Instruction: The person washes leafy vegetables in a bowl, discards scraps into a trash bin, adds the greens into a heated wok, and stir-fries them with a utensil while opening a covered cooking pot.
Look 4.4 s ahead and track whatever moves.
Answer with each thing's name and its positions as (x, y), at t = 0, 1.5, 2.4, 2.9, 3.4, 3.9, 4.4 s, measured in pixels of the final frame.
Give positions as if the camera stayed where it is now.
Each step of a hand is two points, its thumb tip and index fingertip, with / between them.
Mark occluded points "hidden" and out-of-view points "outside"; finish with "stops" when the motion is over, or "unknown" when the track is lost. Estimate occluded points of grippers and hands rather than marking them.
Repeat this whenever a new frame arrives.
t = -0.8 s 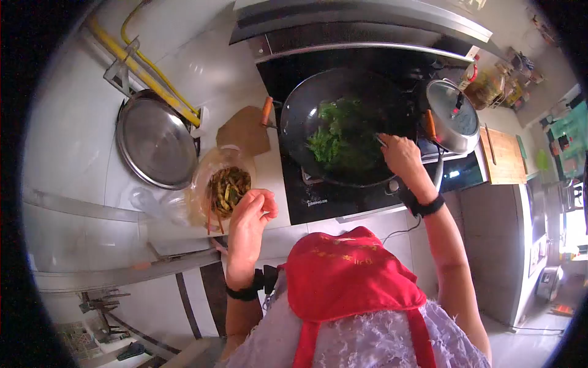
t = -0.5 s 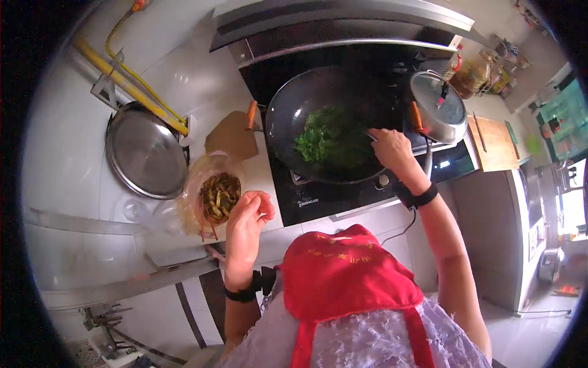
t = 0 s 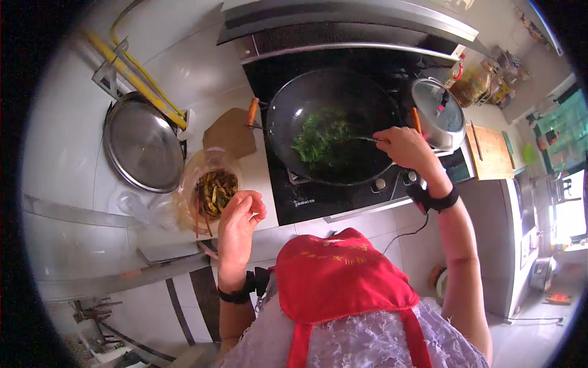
metal spatula: (356, 138) (359, 136) (352, 129) (336, 146) (373, 147) (375, 154) (378, 151)
right hand: (380, 146)/(378, 140) (383, 143)/(382, 140) (359, 135)/(359, 129) (357, 160)/(353, 153) (393, 158)/(390, 150) (393, 165)/(390, 155) (393, 164)/(397, 165)

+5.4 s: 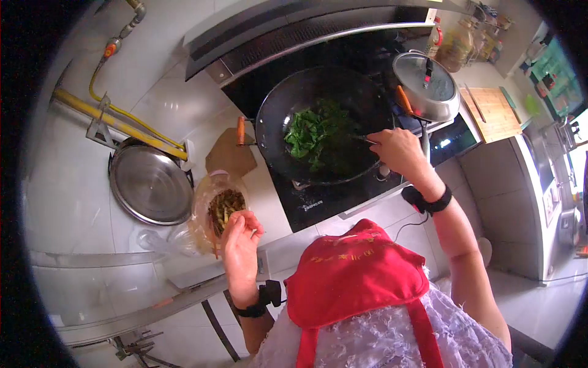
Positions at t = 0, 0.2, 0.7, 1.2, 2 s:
metal spatula: (356, 137) (366, 142) (369, 153) (359, 142) (314, 132)
leafy green vegetables: (318, 132) (317, 132) (313, 132) (306, 133) (295, 126)
left hand: (238, 220)/(247, 216) (236, 219)/(244, 215) (237, 218)/(247, 215) (235, 218)/(245, 215) (221, 231)/(230, 227)
right hand: (373, 148)/(372, 140) (389, 151)/(388, 143) (391, 158)/(389, 151) (387, 154)/(381, 144) (333, 137)/(331, 128)

